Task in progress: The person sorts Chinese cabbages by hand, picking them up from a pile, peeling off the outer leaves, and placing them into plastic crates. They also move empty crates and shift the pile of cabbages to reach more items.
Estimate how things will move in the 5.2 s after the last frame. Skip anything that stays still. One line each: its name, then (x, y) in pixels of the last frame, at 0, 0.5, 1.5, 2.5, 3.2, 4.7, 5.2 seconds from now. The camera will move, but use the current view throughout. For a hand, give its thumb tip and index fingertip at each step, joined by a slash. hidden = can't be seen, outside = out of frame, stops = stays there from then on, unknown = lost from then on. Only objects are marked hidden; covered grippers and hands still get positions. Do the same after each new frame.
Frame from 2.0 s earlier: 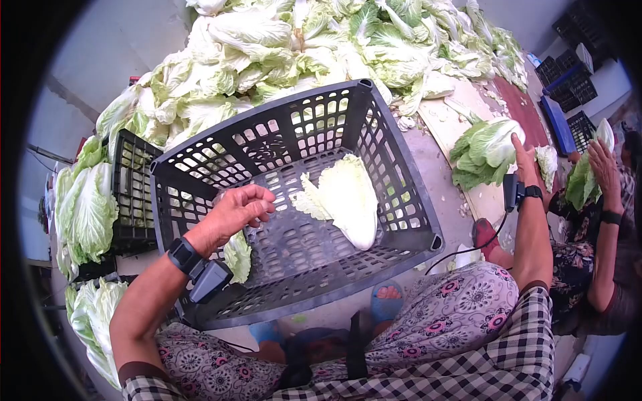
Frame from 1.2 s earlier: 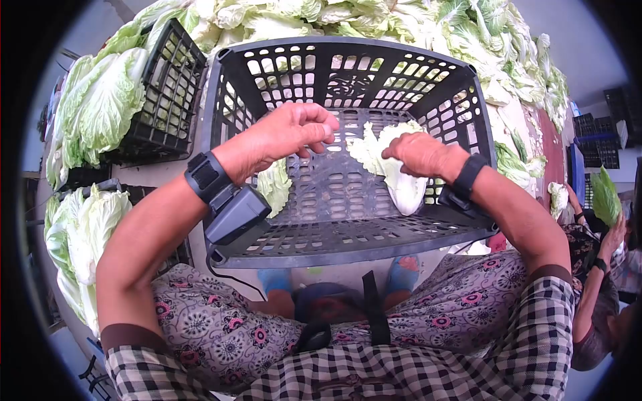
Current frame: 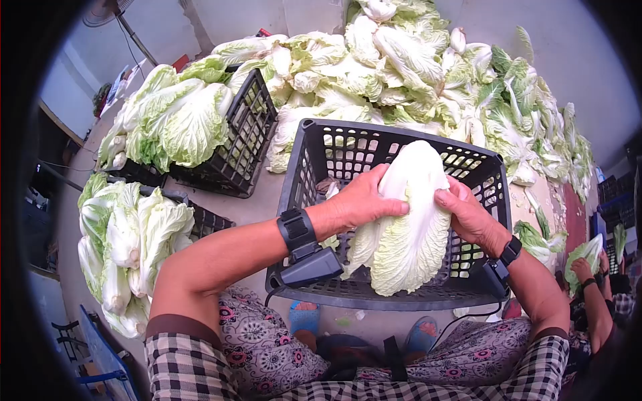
pale napa cabbage: (411, 216) (428, 197) (427, 190) (542, 241) hidden hidden hidden
empty black plastic crate: (386, 216) (386, 216) (386, 216) (386, 216) (390, 215) (114, 309) hidden
left hand: (413, 211)/(406, 178) (410, 237)/(431, 170) (429, 183)/(423, 139) (416, 187)/(412, 183) (247, 196)/(248, 183) unknown
right hand: (436, 195)/(421, 183) (445, 196)/(430, 156) (455, 202)/(431, 165) (565, 224)/(569, 225) (493, 208)/(491, 202) (512, 125)/(493, 77) (499, 158)/(492, 145)

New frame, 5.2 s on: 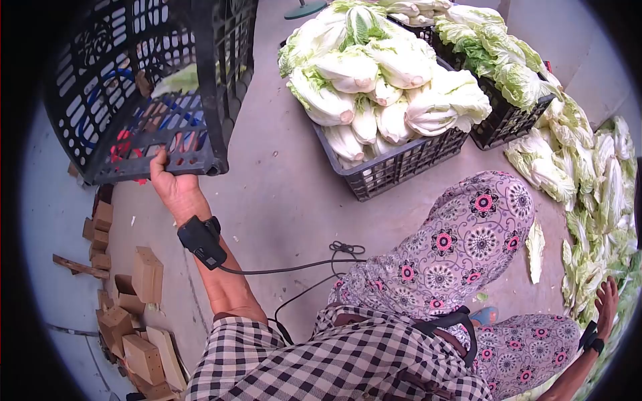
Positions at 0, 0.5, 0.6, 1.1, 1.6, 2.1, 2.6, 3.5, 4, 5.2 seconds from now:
empty black plastic crate: (155, 85) (222, 143) (220, 139) (248, 141) (280, 136) (280, 136) (280, 136) (280, 136) (280, 136) hidden
crate of leafy cabbages: (497, 80) (497, 80) (497, 80) (497, 80) (497, 80) (497, 80) (497, 80) (501, 84) (494, 80) (544, 158)
left hand: (162, 151)/(161, 143) (238, 201)/(229, 194) (234, 194)/(228, 191) (225, 184)/(215, 190) (390, 159)/(383, 153) (389, 165)/(385, 159) (465, 189)/(465, 171) (536, 115)/(538, 103) (526, 102)/(525, 96) (579, 227)/(572, 214)
right hand: (610, 283)/(610, 278) (594, 312)/(596, 307) (592, 316)/(593, 313) (589, 306)/(590, 302) (581, 323)/(581, 319) (585, 338)/(586, 333) (596, 319)/(595, 315) (574, 322)/(569, 321) (570, 326)/(565, 325) (580, 325)/(580, 319)

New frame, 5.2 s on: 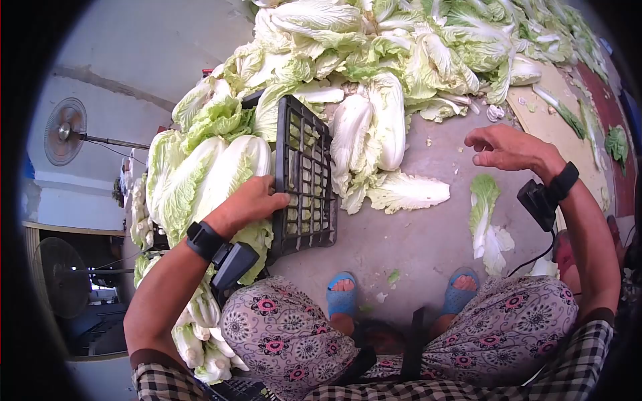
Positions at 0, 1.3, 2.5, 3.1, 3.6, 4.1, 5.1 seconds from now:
large yellowish cabbage: (386, 122) (404, 149) (450, 146) (574, 150) (590, 158) (561, 167) (561, 167)
small wilted white cabbage: (349, 140) (349, 140) (349, 140) (349, 140) (349, 140) (349, 140) (361, 148)
left hand: (289, 198)/(281, 194) (215, 240)/(202, 215) (296, 351)/(319, 334) (283, 289)/(281, 237) (282, 250)/(282, 212) (218, 263)/(221, 235) (229, 283)/(216, 244)
right hand: (479, 159)/(474, 141) (425, 179)/(423, 157) (443, 170)/(431, 143) (575, 182)/(571, 165) (597, 180)/(594, 170) (563, 172)/(558, 172) (371, 154)/(363, 138)

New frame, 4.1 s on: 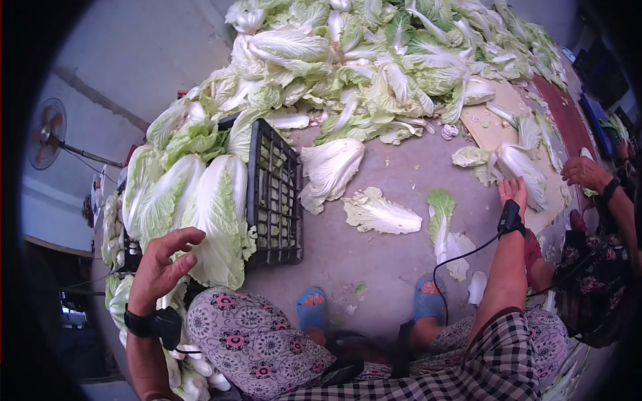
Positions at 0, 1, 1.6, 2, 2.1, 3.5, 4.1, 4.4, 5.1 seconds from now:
crate of leafy cabbages: (216, 200) (216, 200) (216, 200) (216, 200) (216, 200) (210, 202) (208, 201) (209, 199) (364, 155)
small wilted white cabbage: (329, 170) (328, 171) (393, 180) hidden hidden (387, 55) stops
left hand: (197, 260)/(200, 237) (203, 295)/(190, 257) (203, 293)/(191, 255) (204, 293)/(193, 258) (204, 293)/(194, 257) (181, 263)/(191, 255) (176, 268)/(186, 262) (182, 265)/(193, 261) (303, 249)/(312, 237)
right hand: (520, 175)/(515, 176) (334, 175)/(327, 160) (380, 173)/(390, 176) (388, 196)/(387, 162) (402, 230)/(390, 200) (249, 168)/(260, 166) (248, 152)/(264, 139) (254, 154)/(265, 137) (452, 120)/(453, 112)

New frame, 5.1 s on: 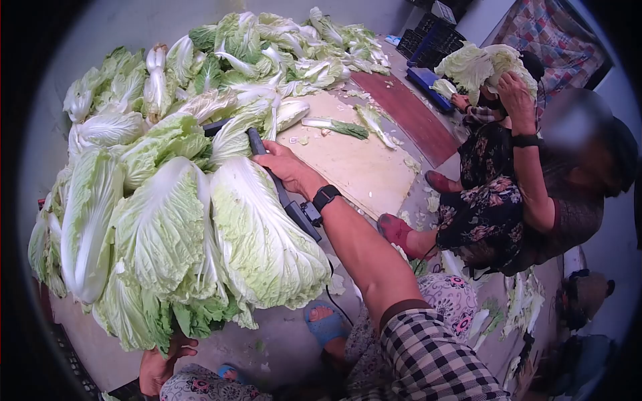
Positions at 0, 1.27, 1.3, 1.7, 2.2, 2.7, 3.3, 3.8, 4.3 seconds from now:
broad light green cabbage: (263, 236) (263, 236) (263, 236) (264, 236) (302, 208) outside (343, 195) (360, 210) (359, 187)
long white-stemmed cabbage: (90, 221) (90, 221) (90, 221) (90, 221) (90, 221) (90, 221) (90, 221) (102, 245) (100, 244)
left hand: (173, 343)/(178, 327) (109, 312)/(124, 309) (110, 313)/(125, 310) (112, 322)/(124, 312) unknown
right hand: (254, 158)/(256, 148) (296, 224)/(287, 216) (296, 224)/(286, 216) (230, 226)/(248, 164) (323, 198)/(312, 164) (260, 322)/(155, 274) (399, 169)/(359, 149) (377, 194)/(368, 193) (374, 187)/(377, 189)

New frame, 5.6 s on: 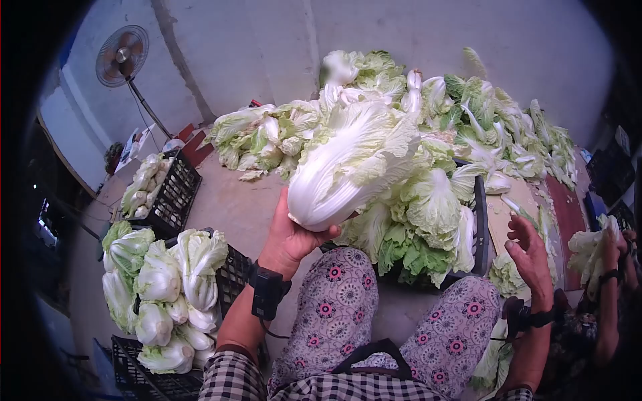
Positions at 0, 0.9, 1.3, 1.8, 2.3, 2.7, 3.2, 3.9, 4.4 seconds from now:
long white-stemmed cabbage: (351, 165) (443, 223) (418, 248) (412, 257) (419, 256) (424, 266) (449, 263) (476, 238) (525, 259)
left hand: (288, 179)/(326, 175) (413, 269)/(392, 195) (397, 252)/(406, 215) (378, 224)/(402, 224) (379, 209)/(417, 216) (402, 226)/(427, 217) (408, 227)/(431, 224) (464, 243)/(455, 202) (415, 219)/(413, 214)
right hand: (508, 246)/(514, 219) (455, 250)/(462, 203) (455, 222)/(436, 209) (441, 237)/(446, 208) (449, 277)/(450, 224) (501, 260)/(470, 219) (527, 229)/(494, 226) (519, 257)/(506, 221) (540, 264)/(539, 256)

